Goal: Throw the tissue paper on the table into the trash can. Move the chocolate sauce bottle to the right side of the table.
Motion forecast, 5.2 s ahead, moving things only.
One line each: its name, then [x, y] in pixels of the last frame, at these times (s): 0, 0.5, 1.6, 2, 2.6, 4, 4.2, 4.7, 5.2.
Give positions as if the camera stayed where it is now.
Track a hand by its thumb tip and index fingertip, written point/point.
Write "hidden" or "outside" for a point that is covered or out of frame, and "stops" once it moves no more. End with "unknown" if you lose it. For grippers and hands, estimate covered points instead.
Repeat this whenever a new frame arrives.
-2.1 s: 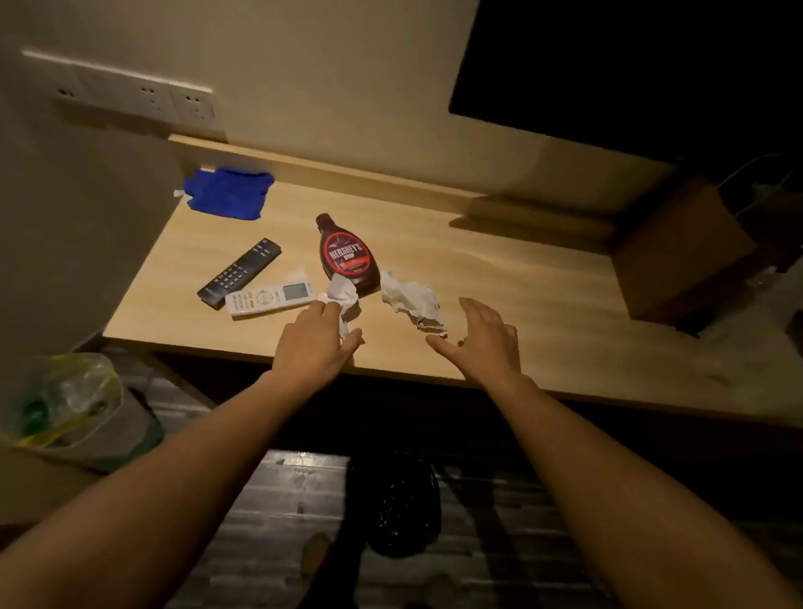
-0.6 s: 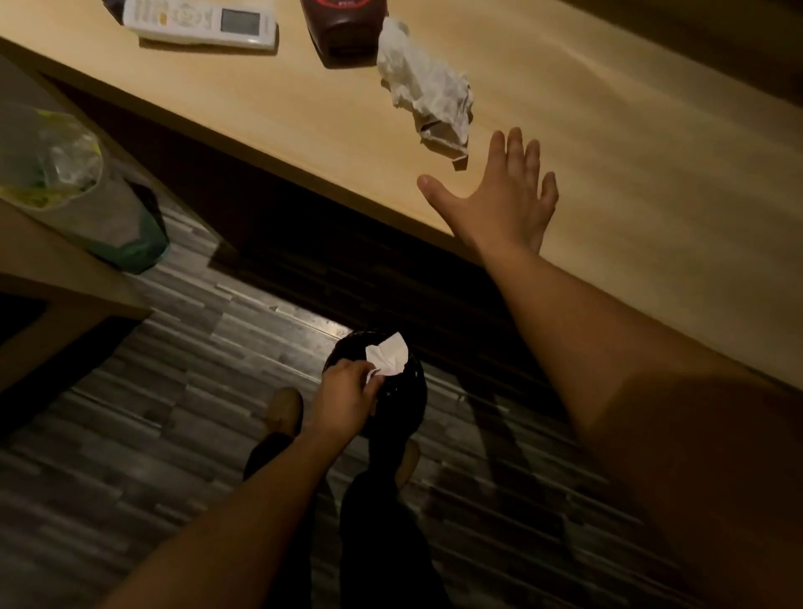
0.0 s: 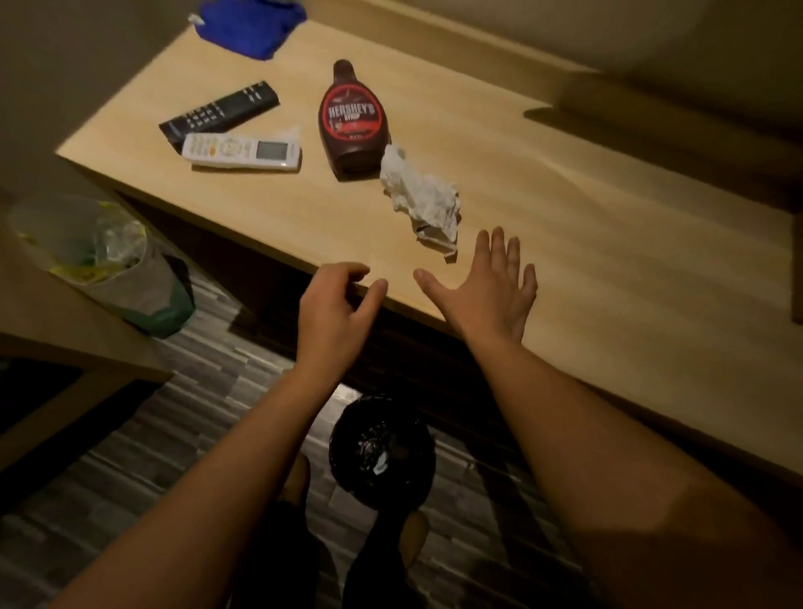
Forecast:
large crumpled white tissue: [422, 200] [437, 213] [390, 424] [384, 433] [386, 443] stops
Hershey's chocolate syrup bottle: [353, 123] [353, 123] [353, 123] [353, 123] [353, 123] [353, 123] [357, 128] [363, 130] [472, 92]
left hand: [381, 280]/[367, 269] [437, 225]/[433, 198] [377, 429]/[378, 413] [383, 467]/[374, 437] [366, 370]/[342, 332] [328, 81]/[307, 92] [340, 99]/[314, 115] [358, 115]/[335, 128] [461, 90]/[447, 66]
right hand: [420, 268]/[492, 231] [421, 265]/[491, 228] [421, 265]/[492, 229] [422, 268]/[490, 230] [426, 276]/[483, 235] [334, 64]/[383, 59] [339, 73]/[377, 92] [352, 82]/[379, 103] [490, 41]/[509, 54]

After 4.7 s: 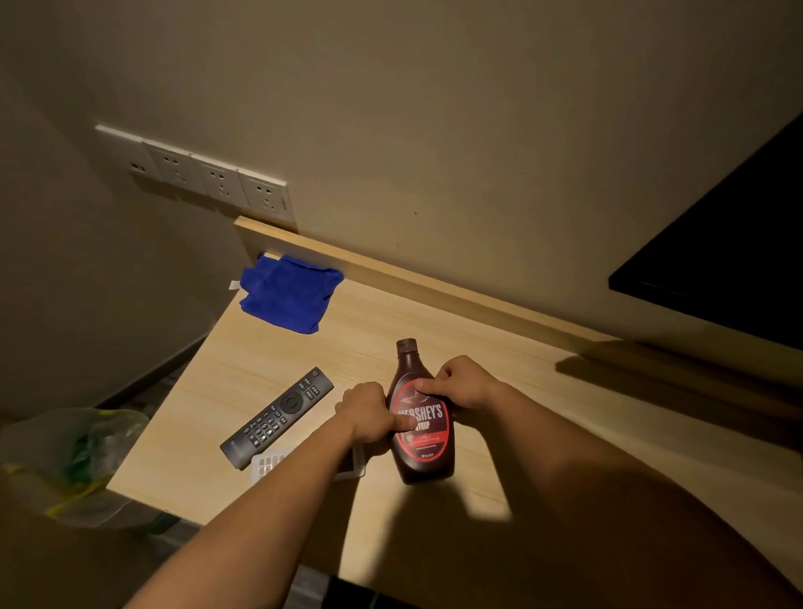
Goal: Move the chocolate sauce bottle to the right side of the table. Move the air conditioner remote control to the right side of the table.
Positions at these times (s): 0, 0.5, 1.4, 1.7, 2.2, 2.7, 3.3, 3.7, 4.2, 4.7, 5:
Hershey's chocolate syrup bottle: [419, 414] [534, 419] [673, 431] [661, 420] stops
white air conditioner remote: [301, 466] [301, 466] [301, 466] [301, 466] [301, 466] [317, 466] [323, 476] [451, 484] [593, 488] [617, 492] [616, 503]
left hand: [423, 423]/[391, 413] [532, 431]/[514, 403] [651, 435]/[666, 418] [639, 425]/[642, 401] [524, 479]/[495, 439] [324, 503]/[297, 467] [305, 507]/[300, 469] [455, 536]/[420, 501] [614, 530]/[572, 501] [650, 536]/[596, 500] [618, 510]/[565, 494]
right hand: [412, 387]/[438, 400] [560, 403]/[573, 403] [696, 451]/[721, 441] [688, 441]/[710, 431] [561, 532]/[577, 485] [425, 541]/[465, 449] [418, 538]/[458, 448] [533, 562]/[586, 482] [638, 599]/[694, 520] [641, 597]/[692, 521] [622, 600]/[666, 510]

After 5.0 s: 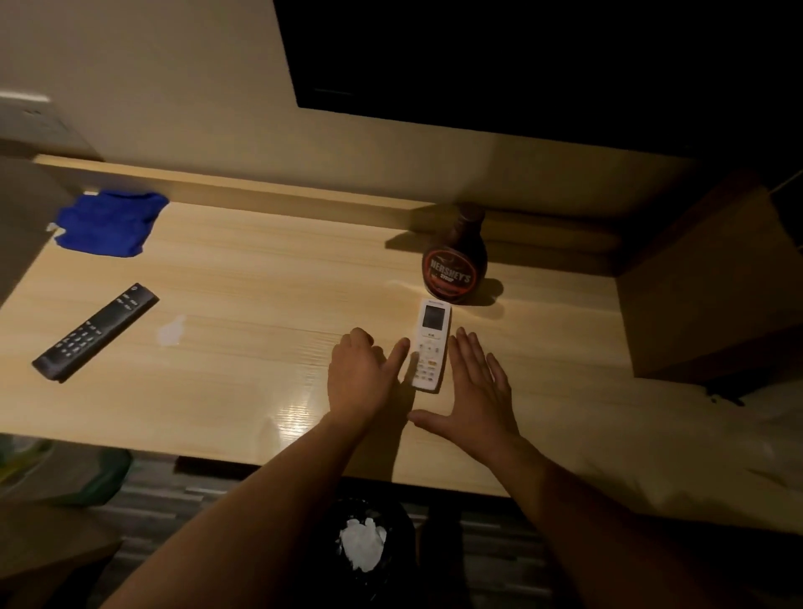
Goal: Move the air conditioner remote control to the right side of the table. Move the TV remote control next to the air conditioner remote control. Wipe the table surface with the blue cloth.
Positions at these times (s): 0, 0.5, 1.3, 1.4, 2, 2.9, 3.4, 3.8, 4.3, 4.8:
black TV remote: [95, 331] [95, 331] [110, 324] [122, 321] [358, 329] [392, 339] [394, 333] stops
blue cloth: [109, 222] [109, 222] [109, 222] [109, 222] [109, 222] [109, 222] [109, 222] [109, 222] [114, 226] [85, 268]
left hand: [405, 338]/[371, 341] [139, 346]/[93, 334] [94, 362]/[71, 363] [103, 357]/[91, 361] [359, 365]/[337, 369] [381, 361]/[346, 361] [126, 303]/[109, 304] [90, 233]/[85, 214] [134, 219]/[126, 192] [106, 261]/[99, 232]
right hand: [408, 410]/[455, 332] [218, 384]/[265, 304] [182, 381]/[237, 306] [185, 378]/[237, 300] [393, 399]/[462, 331] [386, 385]/[440, 310] [189, 320]/[239, 255] [178, 293]/[235, 252] [188, 297]/[240, 253] [180, 293]/[234, 252]

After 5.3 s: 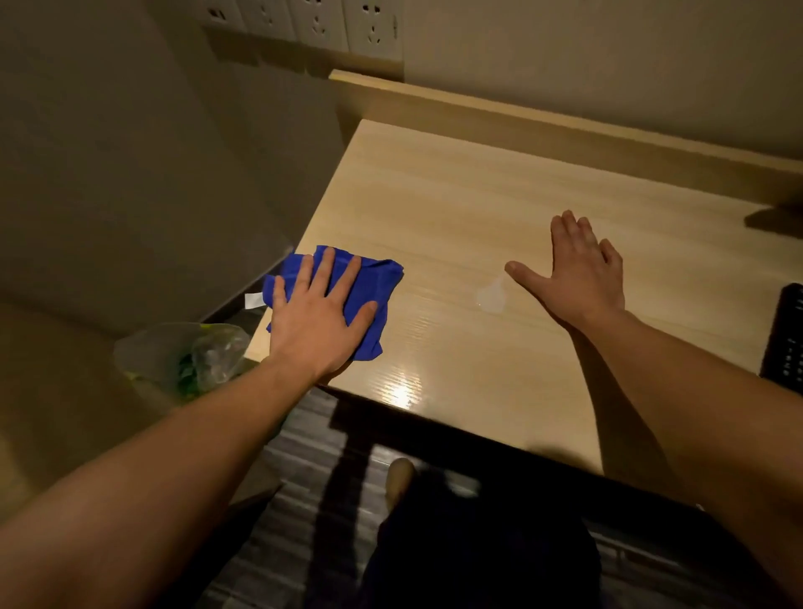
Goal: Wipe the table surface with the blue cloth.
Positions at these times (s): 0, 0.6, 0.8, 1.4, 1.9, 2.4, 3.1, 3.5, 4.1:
blue cloth: [334, 301] [362, 370] [434, 275] [486, 176] [479, 171] [478, 192] [444, 288] [430, 334] [450, 381]
left hand: [371, 298]/[352, 255] [365, 367]/[362, 352] [429, 254]/[428, 277] [406, 228]/[373, 189] [397, 231]/[367, 193] [385, 226]/[366, 193] [385, 226]/[366, 197] [386, 226]/[365, 198] [421, 255]/[411, 225]
right hand: [511, 259]/[562, 216] [511, 260]/[560, 217] [511, 257]/[561, 213] [513, 254]/[563, 210] [465, 163]/[489, 134] [423, 194]/[461, 154] [384, 307]/[421, 246] [373, 365]/[406, 288] [422, 399]/[417, 356]

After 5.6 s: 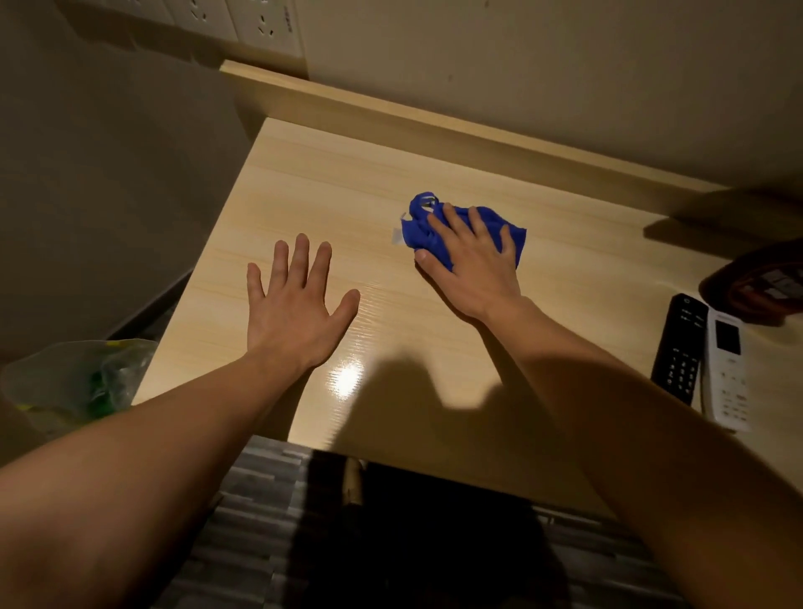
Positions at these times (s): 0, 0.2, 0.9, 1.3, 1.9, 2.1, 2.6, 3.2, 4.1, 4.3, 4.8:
blue cloth: [463, 235] [462, 273] [451, 399] [459, 464] [543, 276] [528, 221] [550, 225] [553, 336] [587, 418] [601, 297] [614, 230]
left hand: [351, 286]/[320, 239] [353, 288]/[321, 241] [353, 290]/[320, 243] [408, 314]/[391, 267] [465, 324]/[436, 276] [467, 322]/[438, 273] [467, 320]/[438, 271] [466, 321]/[436, 274] [484, 333]/[436, 278] [483, 334]/[439, 277] [481, 327]/[439, 272]
right hand: [422, 248]/[436, 215] [420, 288]/[432, 249] [422, 422]/[426, 369] [434, 493]/[430, 443] [543, 272]/[536, 275] [525, 222]/[528, 211] [515, 238]/[531, 202] [520, 357]/[534, 307] [604, 411]/[574, 419] [613, 280]/[594, 288] [576, 232]/[606, 206]

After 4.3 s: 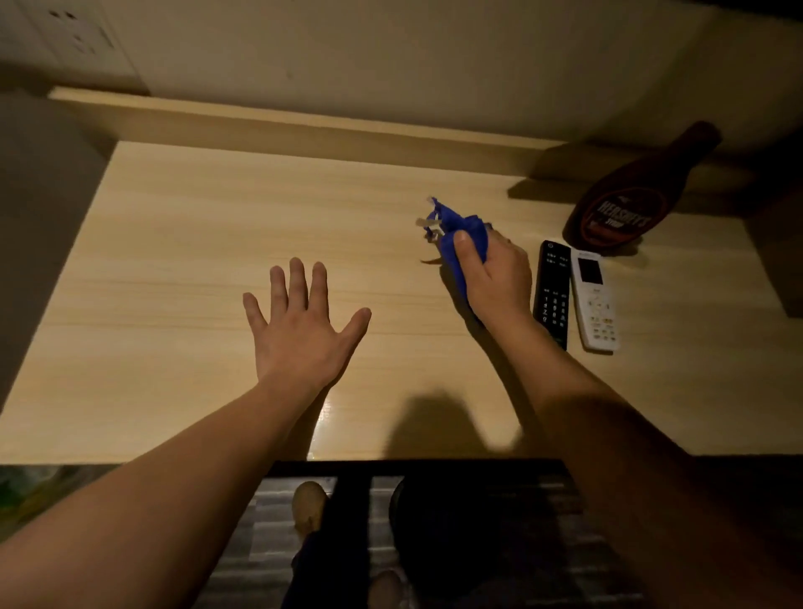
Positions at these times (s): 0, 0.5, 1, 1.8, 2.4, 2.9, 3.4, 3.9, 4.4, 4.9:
blue cloth: [460, 249] [478, 186] [480, 235] [484, 389] [432, 433] [80, 235] [35, 121] [82, 119] [86, 115] [112, 114]
left hand: [363, 306]/[316, 262] [361, 301]/[315, 257] [363, 300]/[314, 257] [363, 305]/[313, 263] [381, 344]/[376, 380] [184, 280]/[216, 262] [70, 147]/[95, 142] [108, 150]/[94, 131] [170, 165]/[165, 131] [439, 174]/[426, 159]
right hand: [463, 230]/[456, 243] [444, 200]/[469, 174] [444, 254]/[467, 220] [453, 396]/[466, 348] [425, 427]/[428, 398] [129, 299]/[185, 197] [137, 149]/[151, 161] [152, 167]/[179, 136] [185, 165]/[221, 132] [518, 195]/[539, 189]

